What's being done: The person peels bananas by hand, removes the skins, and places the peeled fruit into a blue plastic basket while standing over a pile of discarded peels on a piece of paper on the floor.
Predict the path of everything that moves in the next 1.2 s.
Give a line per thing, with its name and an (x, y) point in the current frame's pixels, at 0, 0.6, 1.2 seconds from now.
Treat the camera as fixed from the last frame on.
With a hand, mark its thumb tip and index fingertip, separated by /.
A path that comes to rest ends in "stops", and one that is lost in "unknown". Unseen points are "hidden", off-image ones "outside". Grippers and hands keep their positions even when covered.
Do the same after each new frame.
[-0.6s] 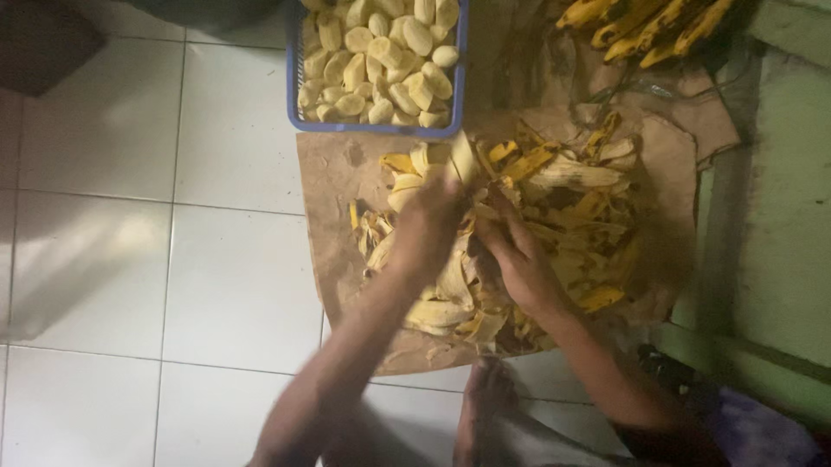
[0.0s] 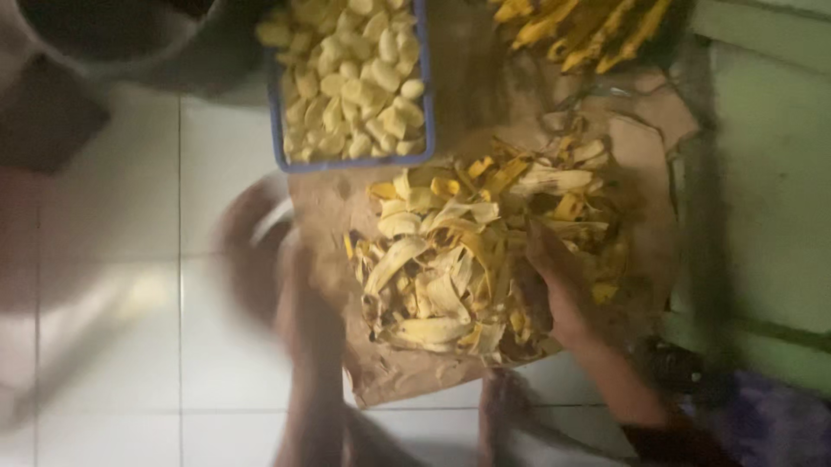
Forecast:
small knife: (530, 223) (550, 217) (665, 221)
left hand: (343, 207)/(325, 173) (374, 252)/(347, 216) (388, 101)/(413, 72)
right hand: (533, 244)/(521, 223) (568, 250)/(549, 216) (651, 258)/(630, 207)

